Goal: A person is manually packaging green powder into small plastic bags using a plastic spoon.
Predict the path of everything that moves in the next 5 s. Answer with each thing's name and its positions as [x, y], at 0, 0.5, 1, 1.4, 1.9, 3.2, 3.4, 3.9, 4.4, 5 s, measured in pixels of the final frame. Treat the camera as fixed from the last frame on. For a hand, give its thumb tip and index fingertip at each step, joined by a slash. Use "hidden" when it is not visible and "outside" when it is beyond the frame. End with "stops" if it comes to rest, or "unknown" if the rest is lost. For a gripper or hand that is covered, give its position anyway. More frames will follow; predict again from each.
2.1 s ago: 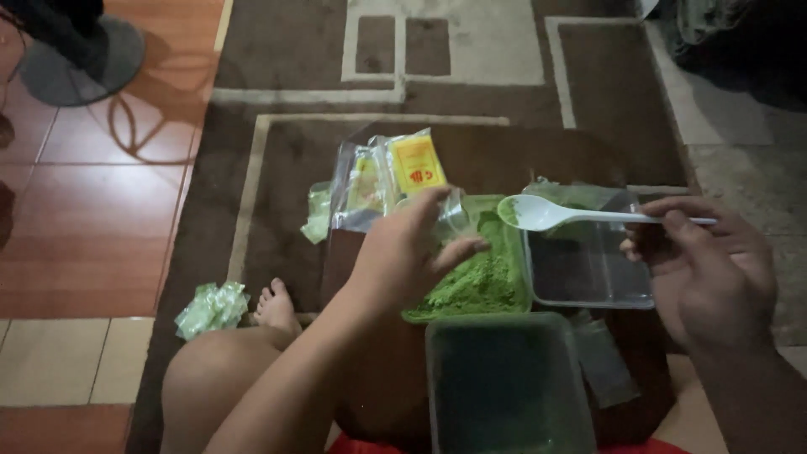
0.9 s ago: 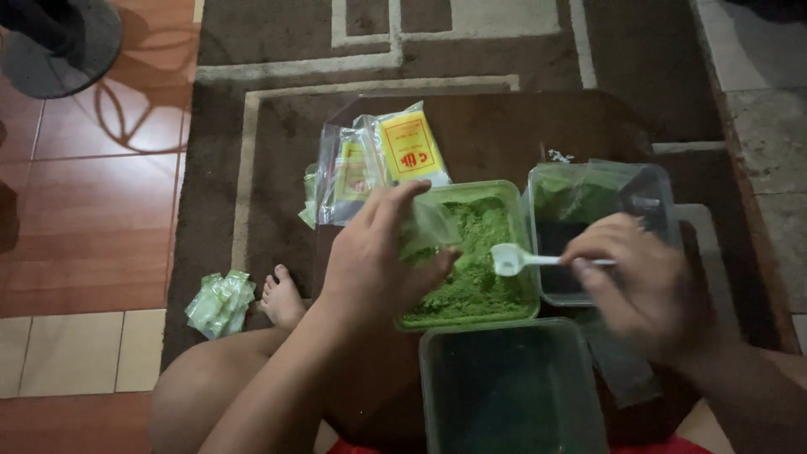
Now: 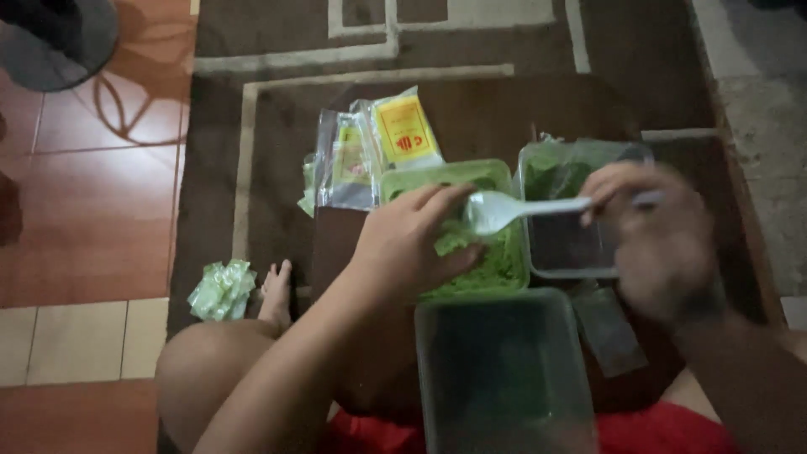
white plastic spoon: [549, 207] [569, 225] [525, 240] [556, 207] [529, 236] [564, 200] [519, 243] [554, 201] [481, 249] [497, 226]
small clear zip bag: [459, 227] [453, 219] [430, 197] [435, 207] [473, 228] [455, 222] [466, 229] [400, 182] [390, 189] [394, 190]
left hand: [475, 246]/[470, 187] [473, 248]/[458, 189] [451, 220]/[444, 170] [460, 225]/[442, 174] [488, 248]/[475, 191] [472, 240]/[452, 187] [477, 246]/[463, 193] [427, 195]/[410, 150] [410, 211]/[394, 162] [412, 211]/[394, 160]
right hand: [625, 226]/[615, 191] [643, 253]/[630, 242] [549, 258]/[541, 246] [621, 188]/[607, 179] [581, 255]/[566, 254] [637, 190]/[623, 180] [557, 267]/[549, 257] [606, 218]/[598, 210] [524, 276]/[499, 262] [531, 259]/[513, 248]

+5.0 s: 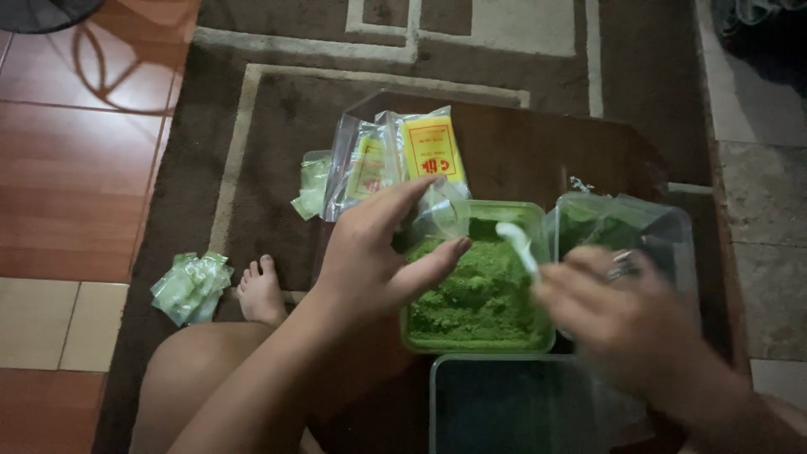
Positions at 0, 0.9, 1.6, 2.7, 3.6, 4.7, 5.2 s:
white plastic spoon: [527, 259] [526, 265] [539, 259] [517, 258] [487, 259] [485, 250] [466, 248]
small clear zip bag: [438, 214] [440, 211] [435, 211] [423, 196] [413, 196] [416, 189] [421, 189]
left hand: [458, 243]/[440, 179] [458, 240]/[441, 175] [456, 237]/[440, 174] [446, 226]/[429, 161] [442, 219]/[422, 159] [438, 216]/[424, 158] [446, 214]/[428, 160]
right hand: [561, 301]/[542, 286] [551, 314]/[534, 291] [562, 315]/[548, 292] [549, 314]/[532, 293] [524, 305]/[508, 289] [529, 299]/[497, 280] [514, 287]/[481, 269]

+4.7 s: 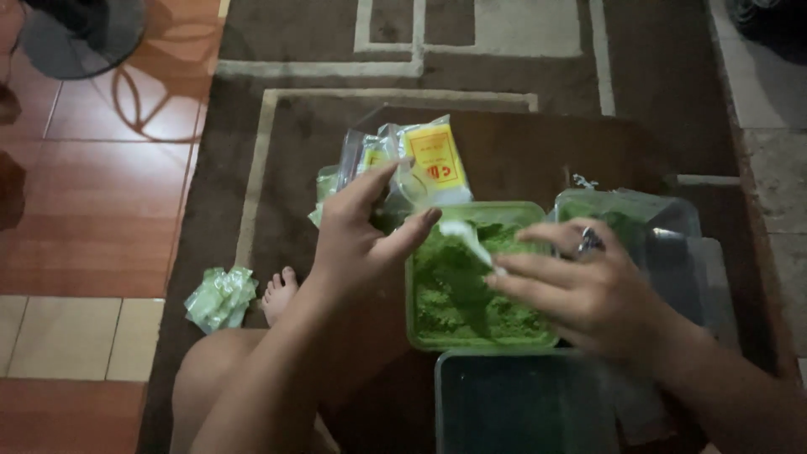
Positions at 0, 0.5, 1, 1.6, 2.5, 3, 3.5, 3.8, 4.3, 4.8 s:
white plastic spoon: [479, 251] [461, 249] [473, 289] [495, 315] [535, 298] [561, 305] [580, 269] [592, 263] [600, 225] [573, 248]
small clear zip bag: [406, 195] [411, 196] [401, 198] [401, 193] [400, 198] [396, 198] [399, 202] [441, 217] [460, 233] [451, 225]
left hand: [428, 220]/[412, 166] [435, 217]/[415, 168] [429, 214]/[408, 166] [427, 213]/[405, 164] [430, 215]/[411, 165] [424, 220]/[407, 164] [426, 221]/[411, 171] [465, 238]/[445, 184] [472, 250]/[461, 198] [464, 235]/[450, 187]
right hand: [525, 296]/[492, 279] [510, 285]/[477, 269] [529, 313]/[504, 303] [556, 325]/[522, 320] [577, 306]/[555, 304] [616, 319]/[597, 306] [628, 270]/[615, 272] [650, 257]/[630, 263] [673, 216]/[657, 224] [624, 257]/[616, 250]

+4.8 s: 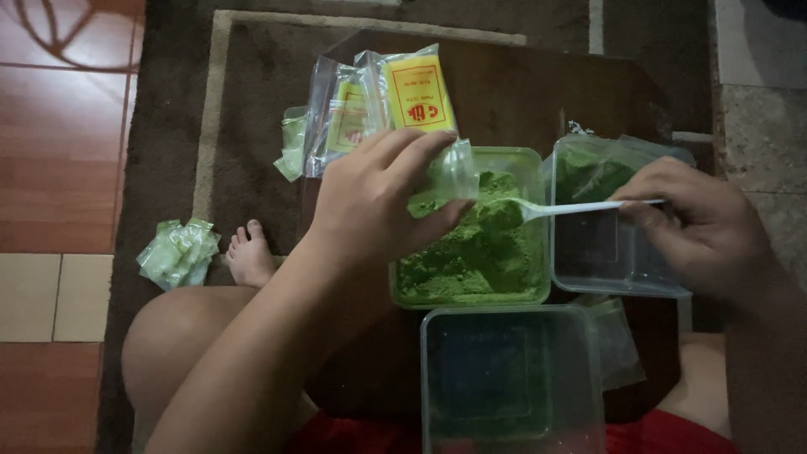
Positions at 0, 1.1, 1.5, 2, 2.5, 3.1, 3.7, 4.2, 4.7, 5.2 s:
white plastic spoon: [571, 208] [573, 209] [576, 205] [602, 188] [541, 237] [569, 223] [541, 227] [585, 195] [543, 238] [587, 192]
small clear zip bag: [448, 177] [446, 176] [449, 173] [457, 188] [478, 210] [429, 146] [404, 136] [450, 184] [476, 210] [418, 153]
left hand: [461, 189]/[449, 132] [460, 189]/[446, 134] [460, 186]/[449, 129] [470, 208]/[459, 148] [497, 230]/[489, 169] [449, 177]/[450, 116] [421, 158]/[420, 99] [472, 215]/[464, 149] [482, 239]/[495, 169] [436, 175]/[436, 113]
right hand: [625, 218]/[617, 210] [636, 214]/[625, 208] [641, 209]/[629, 204] [704, 174]/[671, 179] [598, 253]/[590, 247] [636, 217]/[630, 222] [587, 218]/[585, 225] [676, 178]/[657, 183] [592, 258]/[589, 246] [652, 202]/[652, 198]

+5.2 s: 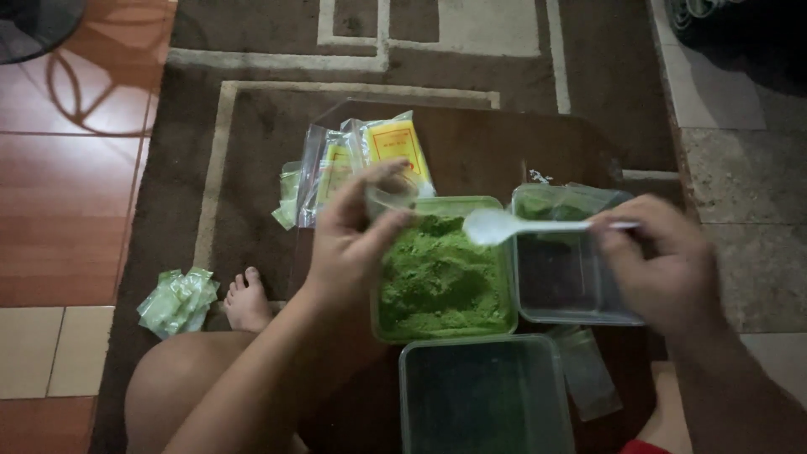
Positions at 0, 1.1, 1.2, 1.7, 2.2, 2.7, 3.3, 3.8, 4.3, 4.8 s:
white plastic spoon: [545, 227] [518, 251] [505, 271] [575, 224] [515, 246] [524, 234] [519, 237] stops
small clear zip bag: [391, 199] [453, 243] [448, 247] [429, 224] [393, 210] [390, 212] [407, 199] [409, 214] [401, 208] [402, 204]
left hand: [407, 217]/[405, 165] [456, 265]/[459, 208] [459, 271]/[460, 208] [447, 251]/[442, 188] [374, 192]/[425, 171] [398, 211]/[430, 171] [399, 195]/[412, 191] [411, 215]/[414, 214] [400, 198]/[413, 203] [406, 211]/[408, 178]
right hand: [600, 235]/[599, 231] [567, 267]/[558, 268] [546, 284]/[541, 276] [657, 228]/[650, 237] [559, 253]/[556, 247] [570, 250]/[567, 237] [563, 251]/[561, 239] stops

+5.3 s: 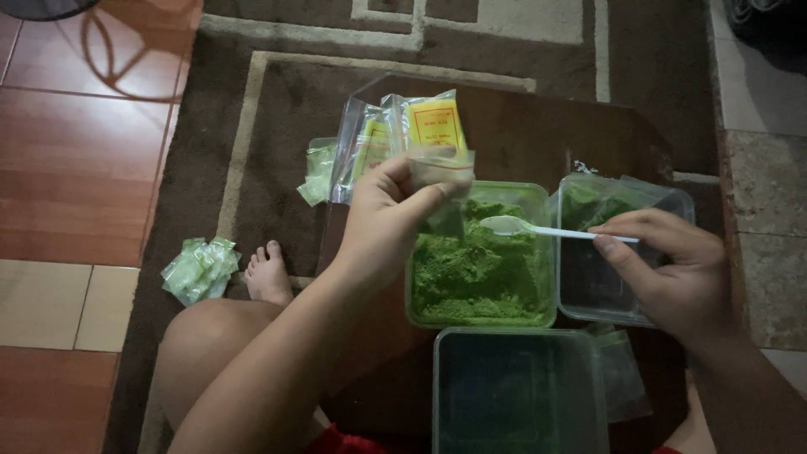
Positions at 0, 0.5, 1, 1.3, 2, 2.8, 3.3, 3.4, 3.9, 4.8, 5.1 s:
white plastic spoon: [555, 232] [554, 233] [557, 232] [558, 232] [557, 231] [563, 227] [567, 237] [564, 235] [579, 241] [587, 237] [618, 235]
small clear zip bag: [444, 189] [437, 195] [438, 198] [442, 189] [441, 192] [426, 199] [426, 208] [437, 205] [436, 205] [469, 222] [490, 242]
left hand: [452, 190]/[455, 171] [450, 185]/[450, 156] [445, 179]/[450, 161] [459, 198]/[448, 151] [461, 202]/[455, 153] [438, 192]/[437, 179] [425, 191]/[455, 168] [448, 229]/[467, 162] [444, 205]/[464, 169] [494, 246]/[484, 185] [512, 270]/[501, 208]
right hand: [604, 247]/[600, 236] [604, 249]/[600, 238] [605, 247]/[601, 234] [605, 245]/[601, 236] [604, 246]/[601, 236] [613, 242]/[613, 234] [645, 242]/[626, 244] [635, 243]/[619, 245] [638, 252]/[631, 247] [680, 222]/[651, 231] [728, 225]/[696, 230]

